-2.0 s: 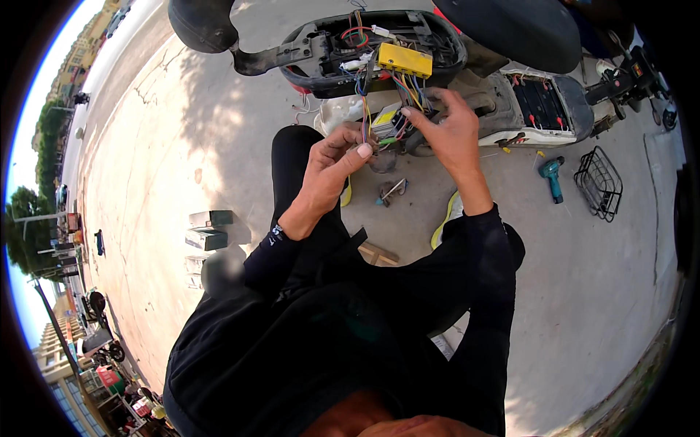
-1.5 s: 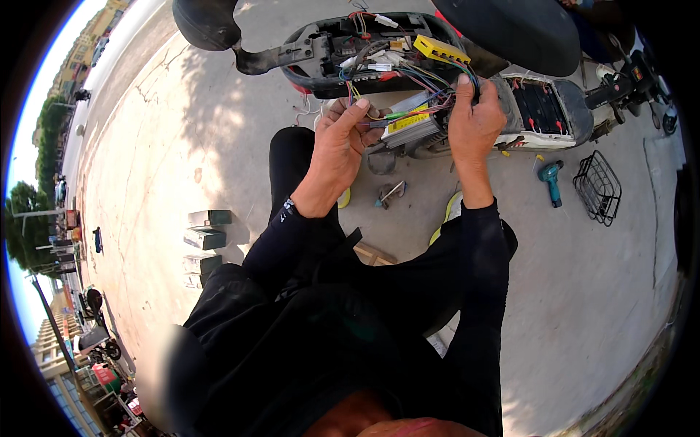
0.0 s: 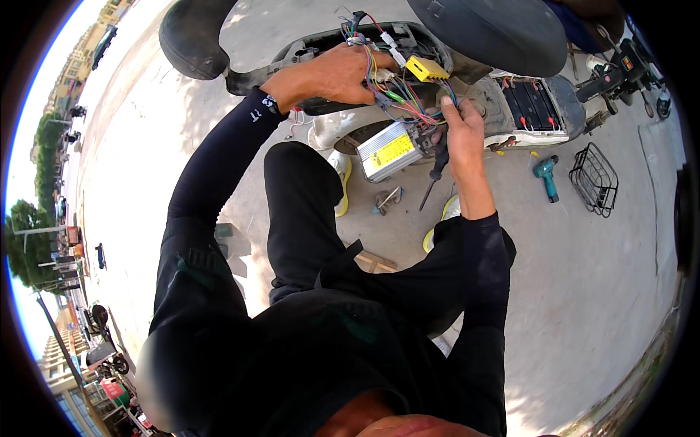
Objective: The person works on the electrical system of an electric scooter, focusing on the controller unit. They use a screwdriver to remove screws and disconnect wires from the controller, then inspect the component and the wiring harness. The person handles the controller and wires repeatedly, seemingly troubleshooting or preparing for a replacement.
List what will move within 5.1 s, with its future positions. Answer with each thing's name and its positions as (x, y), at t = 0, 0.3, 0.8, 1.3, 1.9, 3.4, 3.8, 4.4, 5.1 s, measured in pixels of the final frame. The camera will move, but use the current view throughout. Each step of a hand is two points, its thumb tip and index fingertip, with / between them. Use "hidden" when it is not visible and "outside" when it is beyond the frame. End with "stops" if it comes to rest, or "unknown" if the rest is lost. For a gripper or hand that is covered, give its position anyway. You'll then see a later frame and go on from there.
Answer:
silver controller box with yellow label: (389, 151) (384, 147) (359, 180) (369, 169) (380, 169) (417, 181) (414, 187) (409, 203) (409, 209)
black-handled screwdriver: (436, 170) (431, 172) (403, 197) (405, 198) (407, 200) (455, 207) (456, 204) (457, 207) (451, 213)
multicolored wiring harness: (402, 103) (399, 109) (369, 152) (374, 150) (380, 149) (399, 153) (392, 152) (393, 152) (389, 174)
yellow terminal block: (428, 69) (430, 68) (410, 91) (417, 103) (417, 107) (425, 101) (421, 102) (419, 103) (419, 108)
left hand: (375, 90)/(389, 66) (383, 89)/(386, 75) (325, 150)/(335, 141) (322, 135)/(332, 119) (330, 58)/(324, 56) (396, 233)/(401, 238) (374, 208)/(368, 204) (344, 95)/(370, 90) (348, 143)/(358, 139)
right hand: (444, 96)/(438, 103) (443, 97)/(437, 106) (411, 124)/(407, 133) (421, 131)/(418, 140) (417, 134)/(415, 140) (444, 132)/(440, 140) (436, 134)/(431, 138) (433, 136)/(428, 144) (431, 140)/(425, 148)

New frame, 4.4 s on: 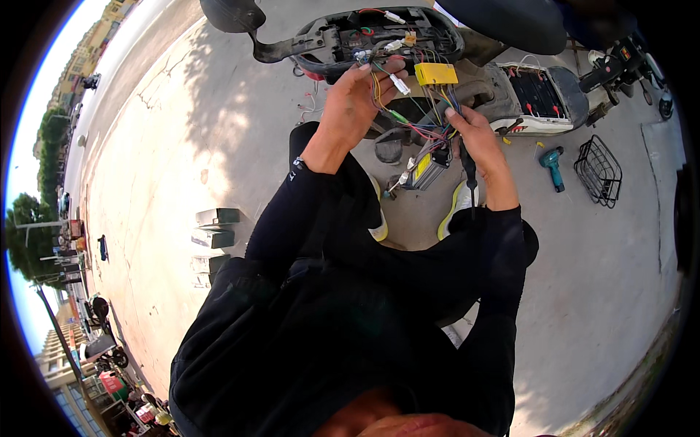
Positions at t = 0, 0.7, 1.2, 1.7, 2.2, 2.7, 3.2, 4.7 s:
silver controller box with yellow label: (427, 170) (427, 177) (425, 169) (421, 167) (416, 164) (409, 148) (419, 159) (402, 153)
black-handled screwdriver: (471, 178) (466, 183) (465, 182) (464, 183) (457, 181) (450, 184) (443, 187) (435, 182)
multicolored wiring harness: (410, 121) (407, 142) (409, 140) (408, 142) (406, 143) (407, 128) stops
left hand: (366, 63)/(389, 60) (369, 109)/(377, 107) (369, 120)/(378, 118) (381, 131)/(391, 121) (380, 134)/(389, 126) (395, 120)/(403, 117) (364, 111)/(392, 108) (380, 133)/(389, 118)
right hand: (447, 109)/(442, 118) (446, 112)/(440, 121) (444, 112)/(440, 123) (440, 113)/(436, 125) (430, 114)/(429, 126) (422, 135)/(425, 123) (433, 119)/(430, 123) (427, 125)/(423, 129)

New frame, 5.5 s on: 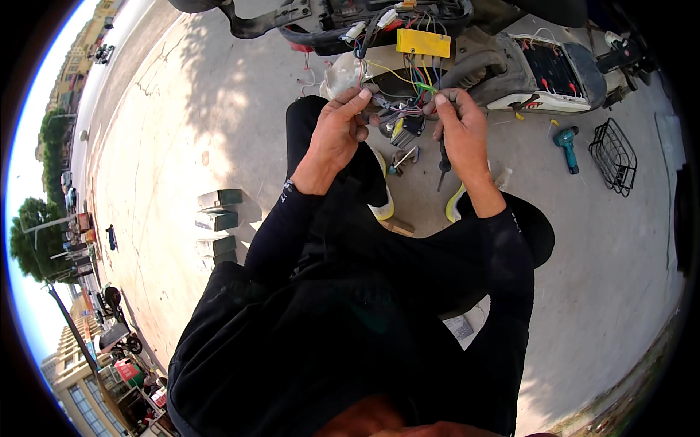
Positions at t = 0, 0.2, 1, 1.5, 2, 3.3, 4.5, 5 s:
silver controller box with yellow label: (406, 130) (409, 130) (410, 129) (412, 130) (419, 125) hidden hidden (414, 100)
multicolored wiring harness: (402, 103) (404, 105) (405, 103) (404, 104) (406, 102) (397, 88) (396, 91) (390, 86)
left hand: (364, 91)/(374, 92) (362, 99)/(372, 93) (374, 93)/(373, 91) (366, 94)/(381, 87) (379, 74)/(380, 65) outside (390, 22)/(395, 14) (401, 24)/(390, 10)
right hand: (438, 96)/(432, 100) (443, 93)/(436, 97) (440, 94)/(435, 97) (439, 96)/(433, 99) (439, 96)/(434, 100) (413, 104)/(417, 103) (415, 111)/(419, 97) (407, 69)/(457, 50)

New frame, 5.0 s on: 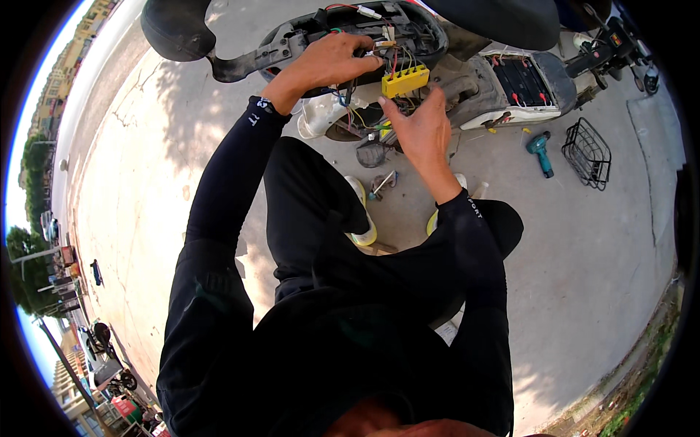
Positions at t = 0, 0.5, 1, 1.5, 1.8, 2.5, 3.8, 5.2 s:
silver controller box with yellow label: (387, 134) (387, 134) (387, 134) (387, 134) (394, 140) (478, 169) (394, 172) (551, 101)
black-handled screwdriver: hidden (437, 178) (408, 218) (401, 215) stops
multicolored wiring harness: (370, 122) (380, 128) (380, 125) (373, 120) (383, 122) (422, 102) (404, 134) (438, 84)
yellow terminal block: (405, 80) (405, 80) (405, 80) (405, 80) (405, 80) (418, 66) hidden (406, 55)
left hand: (379, 60)/(367, 44) (382, 52)/(368, 37) (384, 32)/(368, 36) (386, 31)/(372, 37) (384, 23)/(369, 29) (467, 244)/(468, 216) (390, 174)/(385, 159) (484, 97)/(504, 117)
right hand: (385, 104)/(433, 81) (418, 122)/(432, 108) (416, 181)/(419, 187) (386, 141)/(403, 135) (396, 134)/(411, 131) (469, 159)/(491, 123) (406, 148)/(414, 140) (536, 129)/(526, 113)

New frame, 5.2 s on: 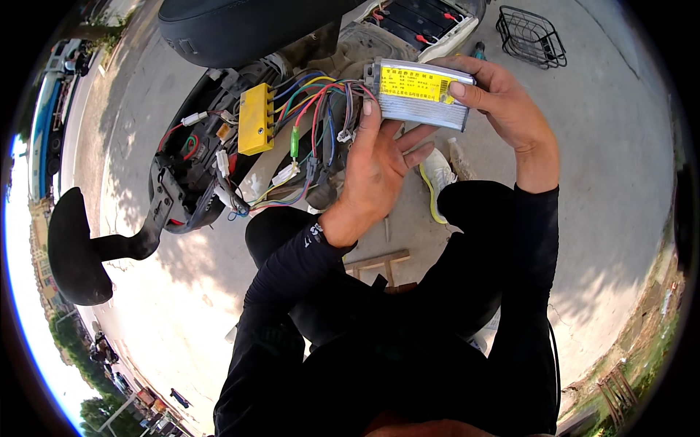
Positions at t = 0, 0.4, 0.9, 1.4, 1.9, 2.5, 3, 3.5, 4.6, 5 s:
silver controller box with yellow label: (421, 95) (423, 82) (420, 81) stops
right hand: (451, 88)/(431, 69) (443, 38)/(431, 48) (442, 34)/(431, 45) (443, 33)/(431, 44) (440, 35)/(430, 45) (442, 35)/(430, 46) (440, 35)/(428, 47) stops

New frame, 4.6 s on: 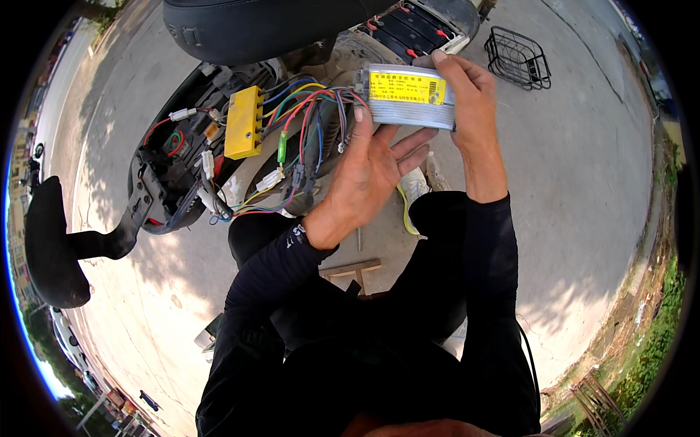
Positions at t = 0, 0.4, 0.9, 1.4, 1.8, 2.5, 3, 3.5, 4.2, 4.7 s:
silver controller box with yellow label: (409, 96) (408, 97) (409, 88) (409, 88) (408, 89) (400, 90) stops
left hand: (358, 104)/(403, 95) (357, 104)/(401, 95) (355, 97)/(401, 88) (348, 93)/(404, 88) (347, 95)/(404, 88) stops
right hand: (435, 54)/(424, 64) (433, 54)/(422, 65) (405, 74)/(441, 55) (443, 75)/(449, 49) (449, 74)/(445, 50) (440, 79)/(430, 61) (442, 80)/(426, 59) (449, 79)/(426, 54) stops

